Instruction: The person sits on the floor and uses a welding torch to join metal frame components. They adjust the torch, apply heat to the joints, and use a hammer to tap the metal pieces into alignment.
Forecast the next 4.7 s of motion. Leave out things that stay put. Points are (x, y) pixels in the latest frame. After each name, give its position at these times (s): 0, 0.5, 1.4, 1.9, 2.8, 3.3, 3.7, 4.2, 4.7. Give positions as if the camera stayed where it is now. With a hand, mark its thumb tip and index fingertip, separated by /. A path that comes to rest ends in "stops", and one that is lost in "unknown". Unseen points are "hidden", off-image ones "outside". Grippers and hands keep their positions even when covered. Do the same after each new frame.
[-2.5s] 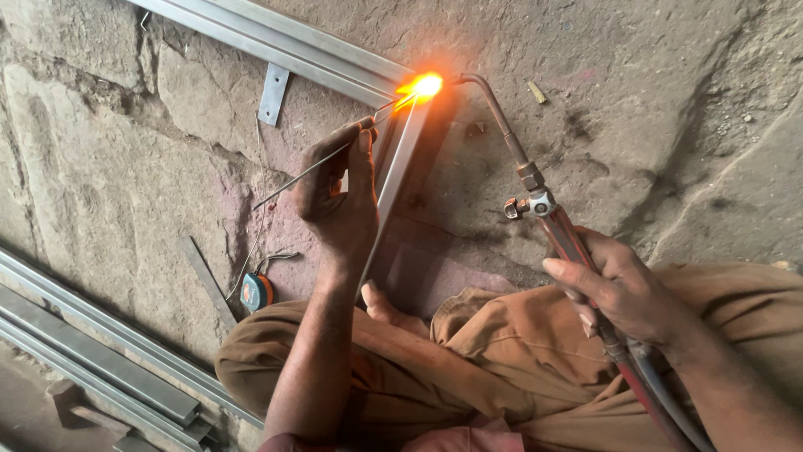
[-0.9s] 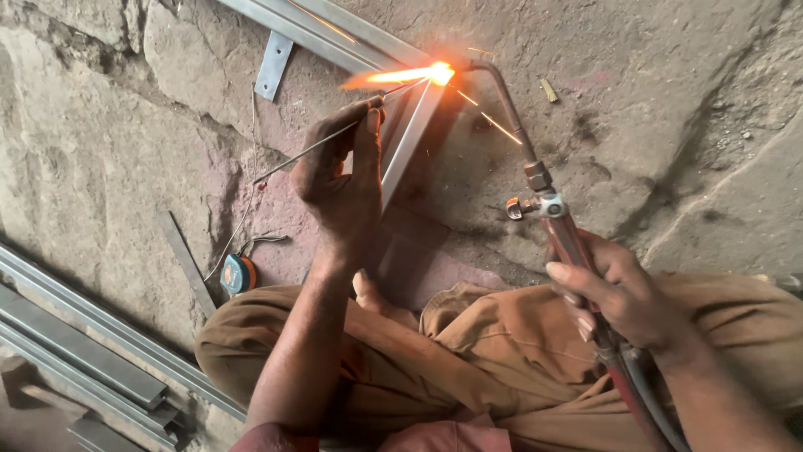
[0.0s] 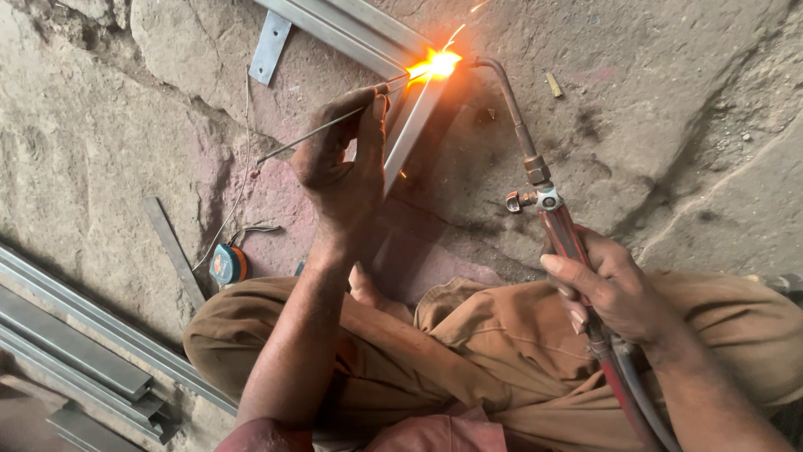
right hand: (550, 263)/(554, 267) (558, 266)/(555, 268) (552, 264)/(553, 268) (548, 262)/(551, 266) (544, 263)/(548, 265) (543, 264)/(547, 265) (543, 264)/(543, 263) stops

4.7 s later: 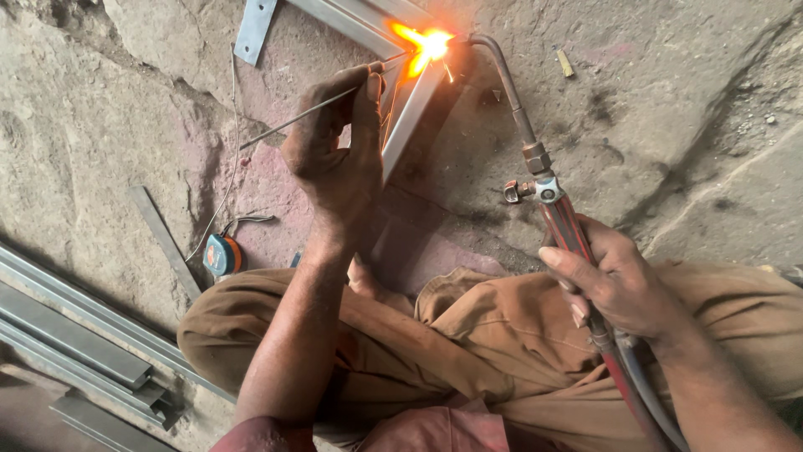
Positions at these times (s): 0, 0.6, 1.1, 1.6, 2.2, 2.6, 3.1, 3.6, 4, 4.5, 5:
gas welding torch with red handle: (555, 206) (556, 205) (554, 206) (554, 206) (551, 208) (591, 196) (573, 191) (435, 300) (422, 317) (418, 300) (448, 272)
thin filler rod: (325, 103) (323, 104) (326, 103) (328, 104) (334, 109) (505, 185) stops
left hand: (370, 87)/(364, 69) (367, 87)/(362, 75) (373, 87)/(367, 71) (372, 91)/(369, 73) (363, 94)/(350, 78) (501, 227)/(524, 206) (506, 219)/(527, 177) (361, 430)/(338, 423) outside (281, 450)/outside outside/(218, 451)
right hand: (548, 254)/(543, 252) (550, 255)/(551, 254) (548, 255)/(535, 237) (546, 256)/(544, 247) (544, 259)/(541, 252) (577, 252)/(572, 250) (573, 254)/(564, 227) (449, 407)/(429, 372) outside/(379, 433) outside/(359, 409) (375, 428)/(369, 394)

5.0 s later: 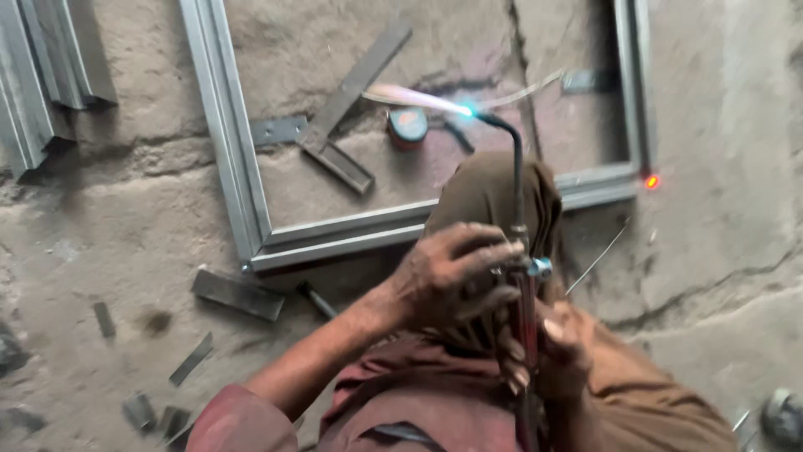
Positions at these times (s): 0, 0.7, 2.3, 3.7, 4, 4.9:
gas welding torch with red handle: (526, 282) (489, 299) hidden (682, 305) stops
dark rectangular metal block: (238, 293) (238, 293) (238, 293) (581, 128) (567, 138) (566, 121)
rectangular steel frame: (640, 176) (640, 176) (640, 176) (640, 176) (640, 176) (583, 166)
left hand: (510, 293)/(520, 246) (525, 304)/(528, 258) (226, 279)/(155, 300) (566, 127)/(566, 124) (550, 142)/(547, 128) (531, 200)/(541, 136)
right hand: (556, 323)/(511, 308) (532, 329)/(484, 326) unknown

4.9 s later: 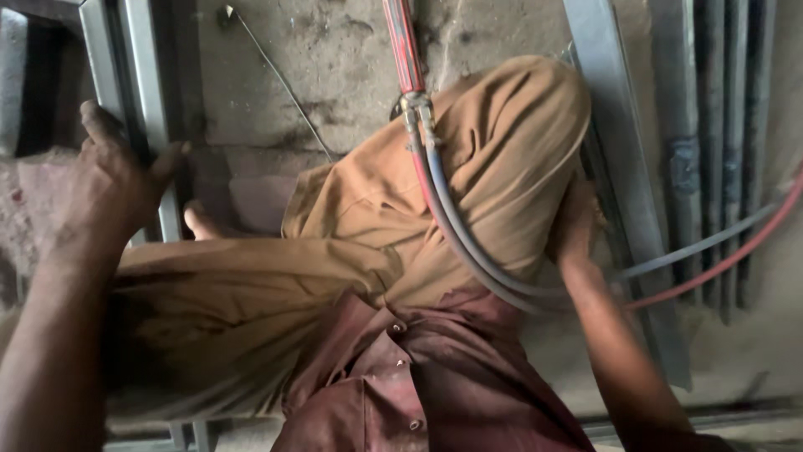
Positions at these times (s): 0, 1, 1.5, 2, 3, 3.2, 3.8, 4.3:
hammer with yellow patterned handle: hidden (384, 197) (311, 251) (311, 251) (123, 78) (175, 40) (220, 33) (232, 38)
rectangular steel frame: (125, 50) (181, 70) (197, 43) (209, 55) (207, 91) (210, 79) (208, 81) (200, 80)
right hand: (557, 185)/(566, 169) (428, 249)/(442, 229) (156, 169)/(111, 183) (264, 206)/(244, 168) (212, 110)/(183, 57) (234, 78)/(223, 28) (244, 63)/(244, 13) (245, 70)/(235, 18)

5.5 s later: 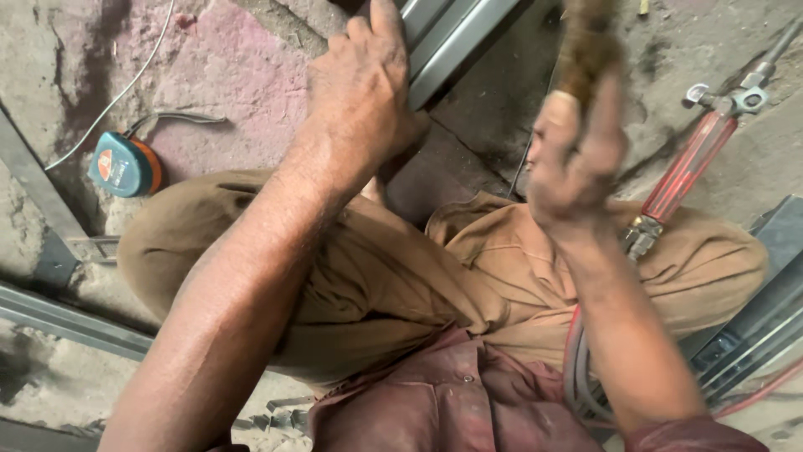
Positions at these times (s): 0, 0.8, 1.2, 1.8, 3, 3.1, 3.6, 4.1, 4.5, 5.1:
gas welding torch with red handle: (730, 114) (730, 114) (709, 136) (594, 249) (540, 205) (537, 211) (552, 205) (537, 203) (540, 204) (533, 203)
hammer with yellow patterned handle: (587, 44) (564, 69) stops
silver gas lighter with orange end: hidden hidden hidden hidden (549, 159) (554, 160) (531, 149) (518, 144) (526, 140) (519, 139)
rectangular steel frame: (452, 28) (438, 10) outside stops
left hand: (415, 116)/(373, 9) (407, 107)/(366, 2) (509, 160)/(505, 111) (289, 347)/(274, 352) (529, 216)/(565, 170) (526, 210)/(566, 168) (516, 210)/(536, 167) (509, 205)/(510, 173) (521, 205)/(513, 178) (517, 204)/(500, 183)
right hand: (563, 90)/(593, 26) (789, 126)/outside (722, 171)/(653, 154) (614, 242)/(554, 257) (568, 196)/(518, 234) (561, 195)/(517, 245) (576, 201)/(521, 223) (549, 207)/(512, 231) stops

